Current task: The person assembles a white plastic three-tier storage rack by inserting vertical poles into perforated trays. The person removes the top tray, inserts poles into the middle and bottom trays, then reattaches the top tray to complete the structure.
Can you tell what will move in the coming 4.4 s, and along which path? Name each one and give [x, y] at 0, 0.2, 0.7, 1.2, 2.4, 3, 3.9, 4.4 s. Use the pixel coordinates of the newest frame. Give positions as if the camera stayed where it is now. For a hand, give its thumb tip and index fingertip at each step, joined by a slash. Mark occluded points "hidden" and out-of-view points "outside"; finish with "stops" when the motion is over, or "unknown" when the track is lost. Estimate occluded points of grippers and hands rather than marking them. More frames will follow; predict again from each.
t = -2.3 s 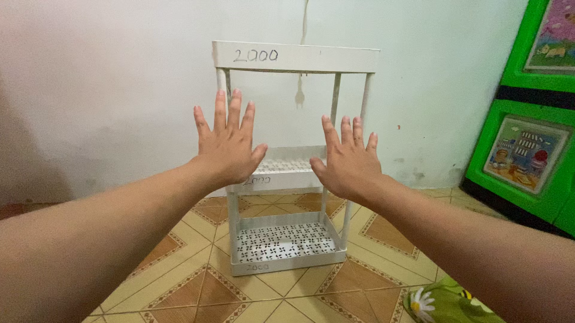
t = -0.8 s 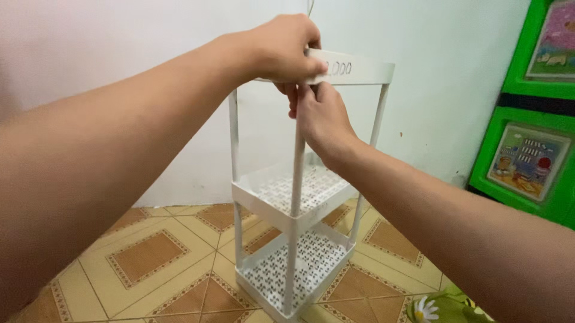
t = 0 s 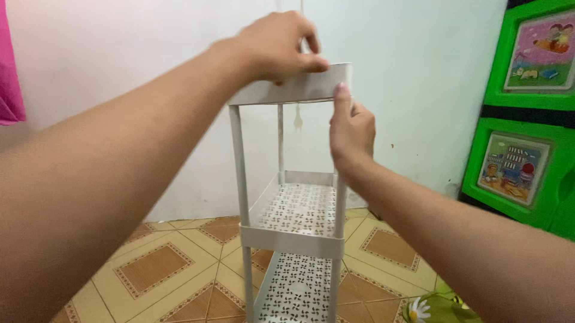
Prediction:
white perforated plastic tray: [292, 87] [313, 84] [316, 92] [322, 91] [332, 78] [302, 85] [317, 88] [319, 84]
white plastic tiered rack: [296, 240] [308, 241] [302, 248] [303, 247] [300, 248] [297, 253] [306, 254] [307, 257]
white plastic pole: [280, 139] [280, 139] [280, 139] [280, 139] [280, 139] [280, 139] [287, 173] [304, 174]
white plastic pole: [240, 166] [240, 166] [240, 166] [323, 175] [370, 176] [379, 163] [286, 152] [286, 152]
white plastic pole: [341, 175] [365, 166] [371, 143] stops
left hand: [322, 71]/[307, 61] [275, 94]/[257, 80] [334, 88]/[315, 87] [337, 82]/[339, 81] [378, 58]/[367, 55] [258, 102]/[247, 78] [306, 76]/[293, 80] [319, 59]/[300, 72]
right hand: [342, 85]/[335, 123] [370, 79]/[363, 122] [337, 115]/[337, 120] [330, 107]/[320, 116] [376, 87]/[364, 109] [381, 85]/[375, 119] [290, 102]/[276, 116] [287, 80]/[298, 120]

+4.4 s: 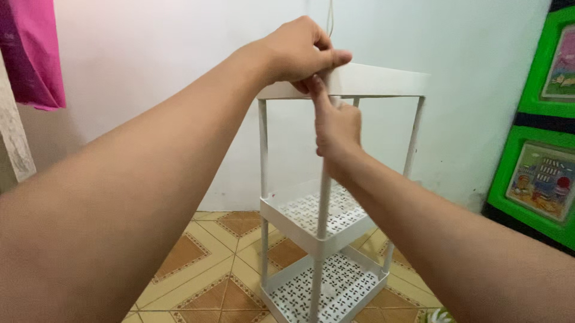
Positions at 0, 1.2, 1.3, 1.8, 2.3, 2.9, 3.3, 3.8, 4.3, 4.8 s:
white perforated plastic tray: [341, 83] [363, 94] [361, 93] [350, 86] [356, 70] [323, 58] [301, 43] [189, 95] [110, 131] [133, 248]
white plastic tiered rack: [325, 251] [321, 243] [321, 241] [319, 243] [320, 247] [320, 246] [316, 245] [317, 246] [302, 247] [308, 244]
white plastic pole: [264, 148] [329, 169] [329, 167] [348, 171] [361, 173] [384, 167] [382, 169] [384, 172] [381, 163] [374, 160]
white plastic pole: [326, 170] [382, 156] stops
left hand: [345, 57]/[324, 70] [346, 87]/[346, 80] [350, 85]/[351, 78] [374, 78]/[369, 81] [377, 45]/[379, 43] [336, 57]/[322, 27] [296, 24]/[279, 19] [283, 38]/[273, 30] [136, 139]/[129, 130] [164, 275]/[161, 266]
right hand: [312, 78]/[319, 118] [334, 111]/[323, 116] [333, 104]/[322, 115] [358, 101]/[345, 118] [358, 89]/[356, 129] [382, 95]/[376, 127] [379, 95]/[374, 126] [380, 101]/[374, 129] [376, 104]/[375, 121] [369, 102]/[370, 118]

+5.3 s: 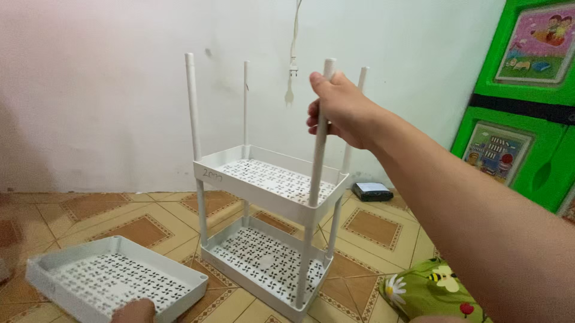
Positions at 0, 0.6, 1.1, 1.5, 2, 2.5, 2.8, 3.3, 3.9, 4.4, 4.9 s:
white perforated plastic tray: [117, 283] [76, 297] stops
white plastic pole: [322, 135] [273, 131] [282, 134] [274, 130] [277, 129] [274, 125] [275, 126] [295, 91] [293, 67] [285, 65] [277, 62]
left hand: [156, 305]/[149, 292] [285, 211]/[257, 182] [292, 211]/[275, 221] [284, 204]/[271, 213] [285, 202]/[272, 208] [273, 205]/[273, 204] [267, 209]/[270, 202] [285, 181]/[285, 181] [293, 155]/[294, 154] [294, 150]/[285, 157] [291, 147]/[280, 147]
right hand: [314, 75]/[315, 88] [256, 99]/[262, 126] [258, 109]/[290, 128] [262, 145]/[287, 150] [269, 145]/[282, 153] [262, 156]/[273, 167] [264, 164]/[263, 179] [290, 110]/[276, 118] [274, 94]/[297, 101] [285, 90]/[277, 101] [269, 115]/[282, 127]

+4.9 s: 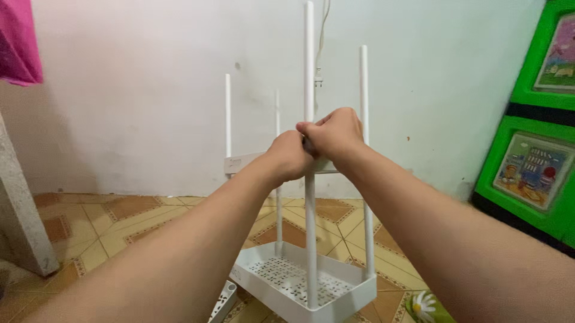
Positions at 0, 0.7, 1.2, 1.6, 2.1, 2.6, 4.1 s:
white plastic tiered rack: [301, 226] [298, 225] [292, 221] [281, 219] [261, 207] [266, 214] [264, 226]
white plastic pole: [309, 76] [309, 78] [341, 32] [409, 172] [343, 298] [343, 272] [342, 263]
white plastic pole: [365, 100] [365, 100] [365, 100] [365, 100] [365, 100] [365, 100] [318, 99]
left hand: [320, 158]/[309, 158] [317, 154]/[311, 159] [310, 169]/[298, 166] [275, 151]/[268, 157] [245, 132]/[241, 140] [245, 148]/[244, 153] [236, 173]/[243, 169]
right hand: [300, 127]/[312, 138] [299, 131]/[316, 138] [348, 53]/[339, 58] [381, 192]/[373, 194] [360, 296]/[357, 299] [347, 273]/[343, 282] [311, 144]/[309, 152]

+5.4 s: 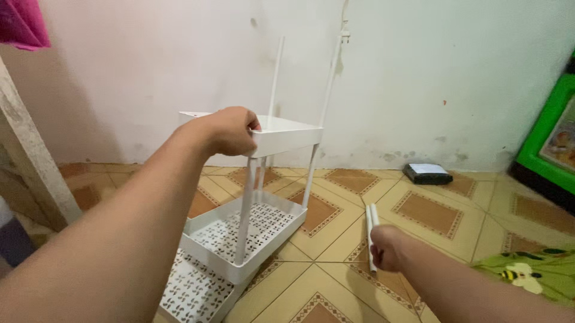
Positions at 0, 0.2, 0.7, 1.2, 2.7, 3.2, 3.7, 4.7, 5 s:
white plastic tiered rack: [252, 190] [246, 188] [244, 188] [252, 191] [254, 197] [255, 196] [253, 192] [278, 202] [273, 207]
white plastic pole: [371, 239] [362, 246] [357, 259] stops
white plastic pole: [331, 79] [331, 79] [331, 79] [331, 79] [373, 219] [340, 243] [335, 265] stops
white plastic pole: [276, 76] [276, 76] [276, 76] [276, 76] [276, 76] [276, 76] [276, 76] [361, 95] [358, 101]
left hand: [247, 149]/[254, 138] [235, 158]/[247, 143] [220, 155]/[237, 145] [218, 158]/[229, 147] [288, 162]/[305, 159] [286, 161]/[305, 157] [287, 165]/[302, 166] [249, 174]/[262, 175] [288, 207]/[296, 201]
right hand: [374, 233]/[370, 240] [366, 261]/[370, 261] [362, 252]/[364, 256] [360, 183]/[360, 192] [369, 228]/[364, 231] [355, 275]/[358, 280] [367, 203]/[367, 209] [351, 145]/[357, 145] [349, 142]/[353, 143]

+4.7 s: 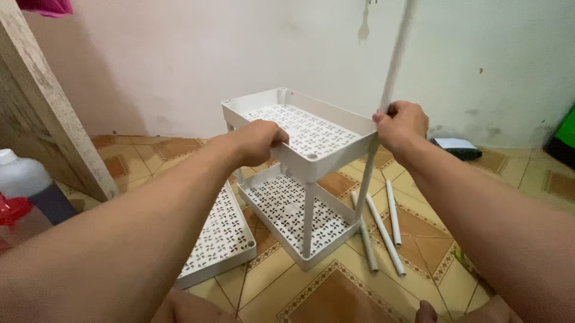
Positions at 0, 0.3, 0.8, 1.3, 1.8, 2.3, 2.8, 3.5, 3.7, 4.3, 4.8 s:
white plastic tiered rack: [301, 175] [296, 179] [299, 167] [296, 159] [296, 159] [298, 155] [298, 153] [299, 161] [301, 165] [328, 178] [329, 168]
white plastic pole: [397, 58] [394, 66] [374, 73] [354, 84] [348, 88] [367, 88] [357, 222] [364, 233] stops
left hand: [273, 146]/[285, 147] [313, 179]/[320, 174] [300, 159]/[299, 148] [267, 148]/[277, 146] [258, 148]/[255, 152] [274, 143]/[268, 143] [278, 143]/[273, 140] [266, 150]/[274, 151] [278, 131]/[269, 132] [282, 79]/[274, 82] [284, 74]/[272, 87]
right hand: [379, 117]/[385, 117] [377, 113]/[381, 115] [360, 109]/[361, 113] [336, 123]/[351, 118] [339, 122]/[340, 122] [398, 121]/[402, 114] [364, 249]/[363, 258] [397, 120]/[387, 138] [392, 107]/[375, 124] [371, 65]/[360, 91] [366, 61]/[361, 84]

